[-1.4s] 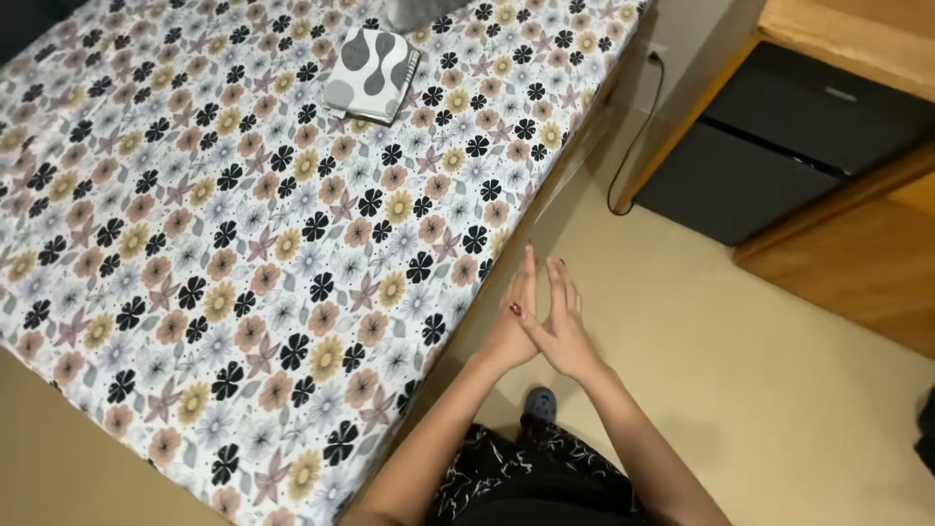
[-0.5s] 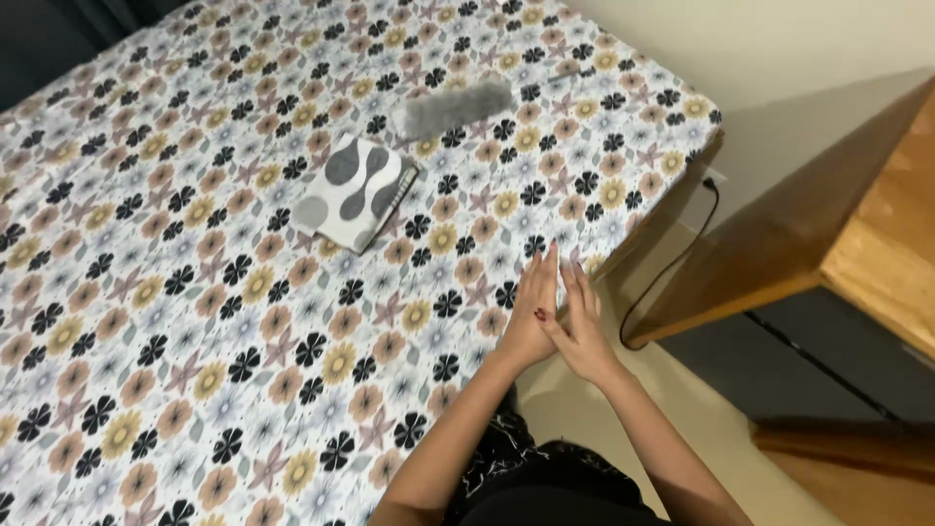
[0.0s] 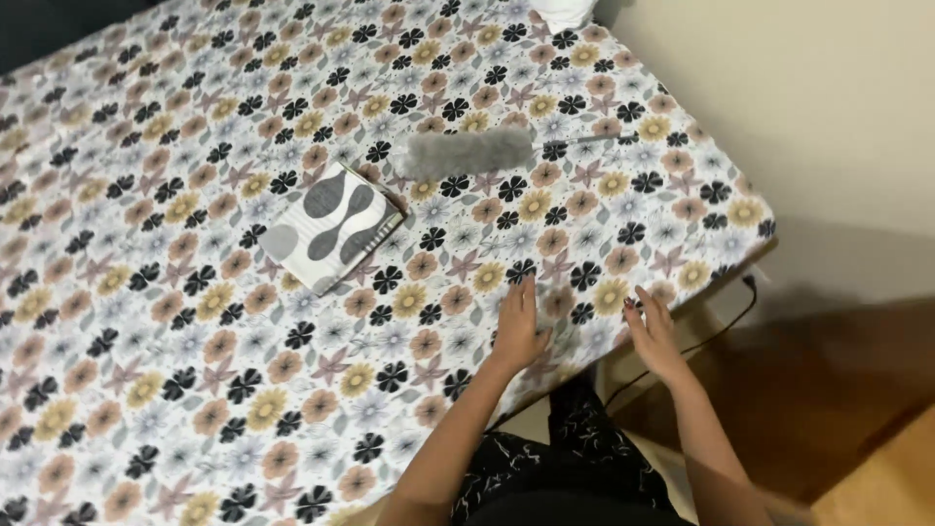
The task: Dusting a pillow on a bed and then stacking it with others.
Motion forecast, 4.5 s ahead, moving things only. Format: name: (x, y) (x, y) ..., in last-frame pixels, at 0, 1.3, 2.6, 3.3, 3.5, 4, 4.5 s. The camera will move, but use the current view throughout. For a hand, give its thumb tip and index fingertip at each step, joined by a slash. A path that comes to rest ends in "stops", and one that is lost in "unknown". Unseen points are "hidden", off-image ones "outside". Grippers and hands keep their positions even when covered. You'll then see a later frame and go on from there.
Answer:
white pillow: (562, 10) (562, 10) outside (501, 151) (493, 166) (487, 180) (527, 235)
left hand: (549, 330)/(528, 277) outside (591, 10)/(557, 4) (483, 296)/(472, 285) (464, 336)/(462, 335) (473, 317)/(478, 343) (456, 376)/(437, 403)
right hand: (631, 309)/(637, 289) outside outside (549, 218)/(524, 186) (563, 171)/(584, 137) (553, 231)/(549, 253) (636, 286)/(639, 280)

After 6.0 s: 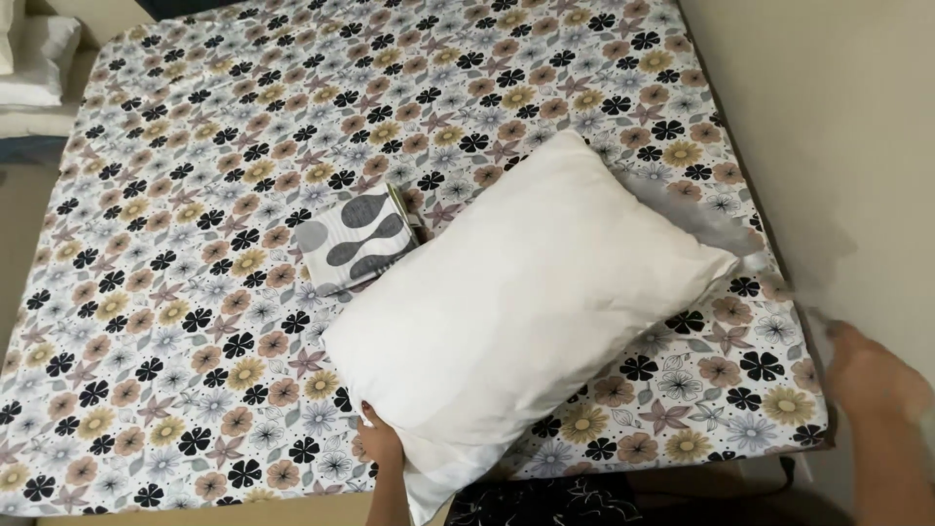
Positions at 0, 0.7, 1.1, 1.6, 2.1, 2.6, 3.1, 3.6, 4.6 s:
white pillow: (523, 314) (504, 308) (496, 309) (491, 320) (487, 320) (489, 317) (493, 313) (497, 312) (516, 304)
gray fluffy duster: (716, 234) (433, 339) (617, 229) (512, 279) (597, 246) (613, 229) (457, 291) (382, 314) (340, 346)
left hand: (368, 403)/(359, 416) (350, 393)/(344, 396) (354, 397)/(347, 391) (348, 399)/(343, 398) (352, 406)/(313, 401) (382, 405)/(347, 401) (377, 413)/(347, 405) (373, 426)/(354, 409) (392, 461)/(410, 475)
right hand: (843, 347)/(836, 323) (587, 452)/(590, 444) (663, 392)/(666, 390) (623, 418)/(625, 416) (669, 418)/(669, 402) (648, 401)/(650, 379) (576, 450)/(566, 423) (529, 456)/(512, 419) (476, 492)/(459, 455)

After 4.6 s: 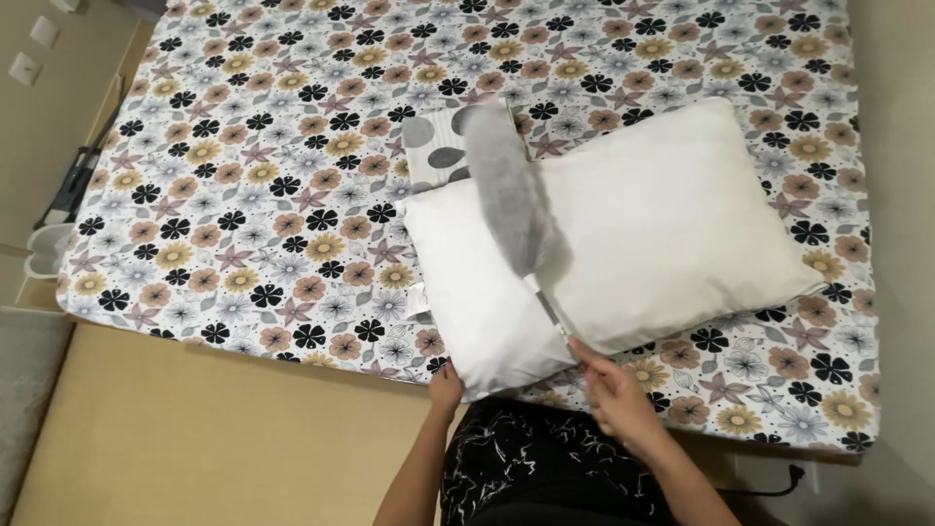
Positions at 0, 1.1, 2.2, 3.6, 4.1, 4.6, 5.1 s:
white pillow: (608, 245) (604, 244) (594, 240) (600, 236) (595, 239) stops
gray fluffy duster: (511, 205) (496, 342) (839, 256) (515, 246) (543, 210) (547, 236) (823, 196)
left hand: (451, 358)/(461, 376) (459, 366)/(455, 368) (492, 305)/(441, 300) (493, 310)/(438, 301) (495, 316)/(442, 301) (495, 314)/(441, 300) (545, 266)/(518, 234)
right hand: (585, 378)/(569, 346) (662, 447)/(646, 409) (742, 414)/(737, 415) (646, 352)/(637, 327) (667, 335)/(661, 342) (667, 362)/(665, 353) (764, 349)/(753, 342)

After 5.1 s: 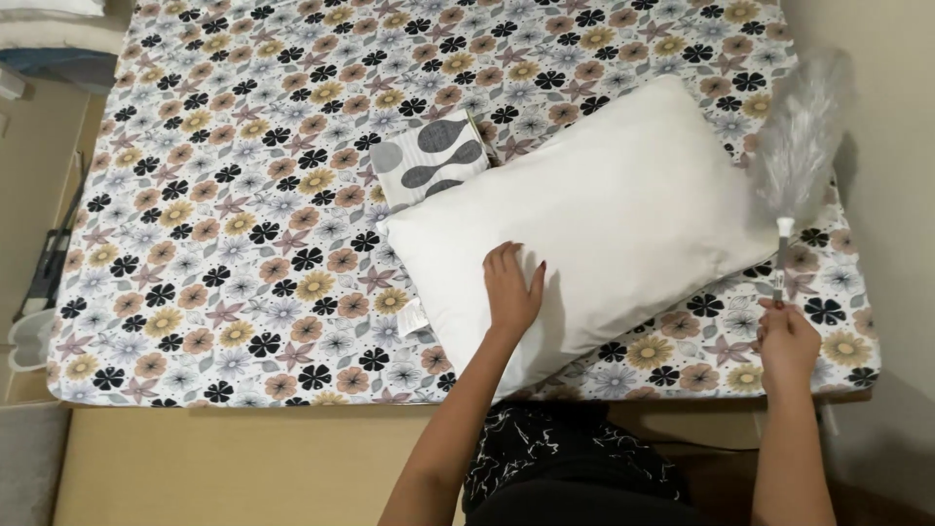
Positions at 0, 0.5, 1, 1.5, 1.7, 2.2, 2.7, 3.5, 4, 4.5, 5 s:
white pillow: (581, 234) (588, 241) (595, 264) (601, 254) (598, 257) (597, 254) (602, 253) (605, 242) stops
gray fluffy duster: (798, 149) (754, 72) (723, 138) (822, 117) (654, 163) (577, 198) (483, 252) (430, 334) (452, 345) (461, 416) (457, 343)
left hand: (543, 268)/(510, 240) (588, 261)/(575, 266) (623, 328)/(613, 334) (617, 319)/(607, 325) (616, 317)/(606, 325) (602, 315)/(593, 318) (495, 363)/(487, 364) (493, 412)/(501, 418) (486, 420)/(501, 427) (487, 433)/(478, 424) (477, 408)/(482, 408)
right hand: (773, 308)/(760, 303) (786, 271)/(786, 244) (800, 266)/(790, 254) (828, 250)/(825, 236) (781, 268)/(773, 251) (667, 333)/(657, 331) (593, 359)/(582, 342) (583, 386)/(569, 378) (620, 398)/(606, 393) (625, 429)/(604, 417) (609, 406)/(596, 410)

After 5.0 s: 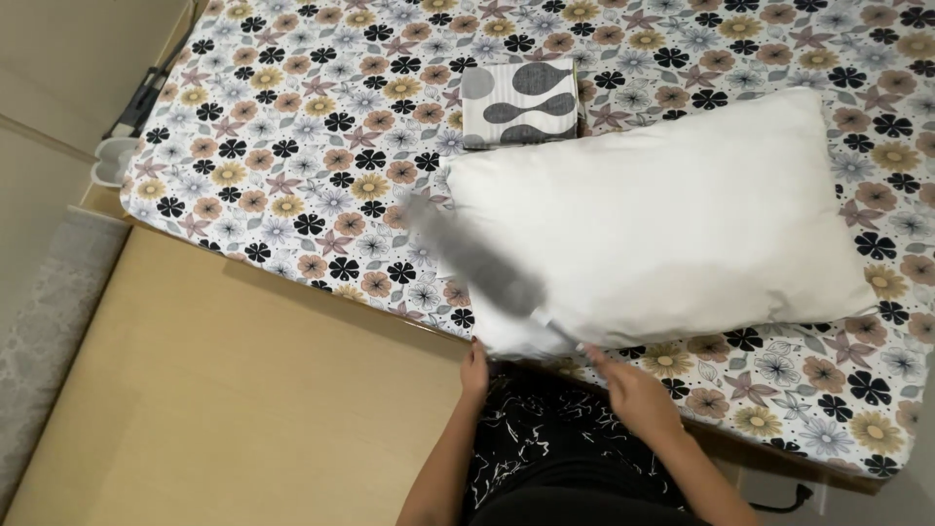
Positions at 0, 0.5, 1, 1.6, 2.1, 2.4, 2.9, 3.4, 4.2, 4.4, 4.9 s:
gray fluffy duster: (485, 266) (690, 219) (592, 264) (629, 238) (555, 242) (655, 211) (541, 276) (493, 316) (478, 302) (495, 363) (660, 201)
left hand: (478, 341)/(482, 345) (480, 321)/(487, 331) (479, 322)/(482, 333) (476, 323)/(487, 335) (476, 325)/(482, 338) (480, 328)/(482, 341) (481, 332)/(482, 344) (480, 337)/(487, 349) (431, 385)/(463, 379) (420, 384)/(449, 374) (467, 310)/(469, 313)
right hand: (606, 372)/(592, 371) (752, 376)/(753, 357) (689, 403)/(689, 382) (715, 393)/(714, 387) (643, 390)/(633, 385) (702, 364)/(695, 361) (688, 402)/(676, 385) (640, 406)/(629, 391) (642, 392)/(620, 361) (635, 415)/(607, 398) (762, 341)/(753, 339)

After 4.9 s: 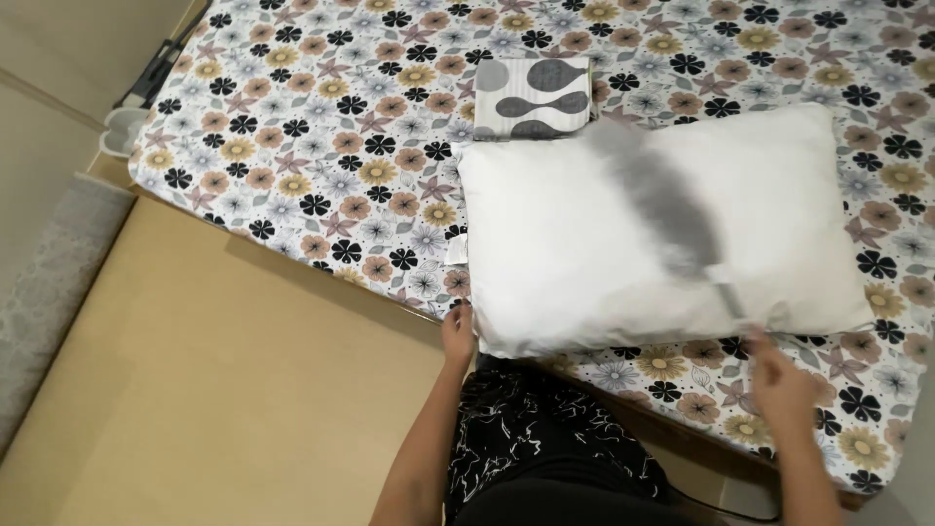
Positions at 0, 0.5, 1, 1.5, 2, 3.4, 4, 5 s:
white pillow: (660, 234) (663, 226) (657, 229) (640, 226) (646, 230) (645, 231) (697, 182) (692, 181)
gray fluffy duster: (665, 209) (552, 259) (625, 190) (899, 259) (613, 270) (907, 295) outside (608, 218)
left hand: (465, 304)/(467, 308) (494, 281)/(479, 292) (492, 282)/(486, 282) (482, 284)/(483, 299) (483, 286)/(482, 305) (506, 305)/(498, 315) (494, 202)/(508, 209) (492, 177)/(512, 174)
right hand: (756, 355)/(747, 353) (689, 392)/(673, 358) (686, 365)/(678, 360) (809, 363)/(804, 356) (730, 418)/(726, 399) (754, 316)/(757, 347) (861, 250)/(844, 252) (688, 389)/(686, 377)

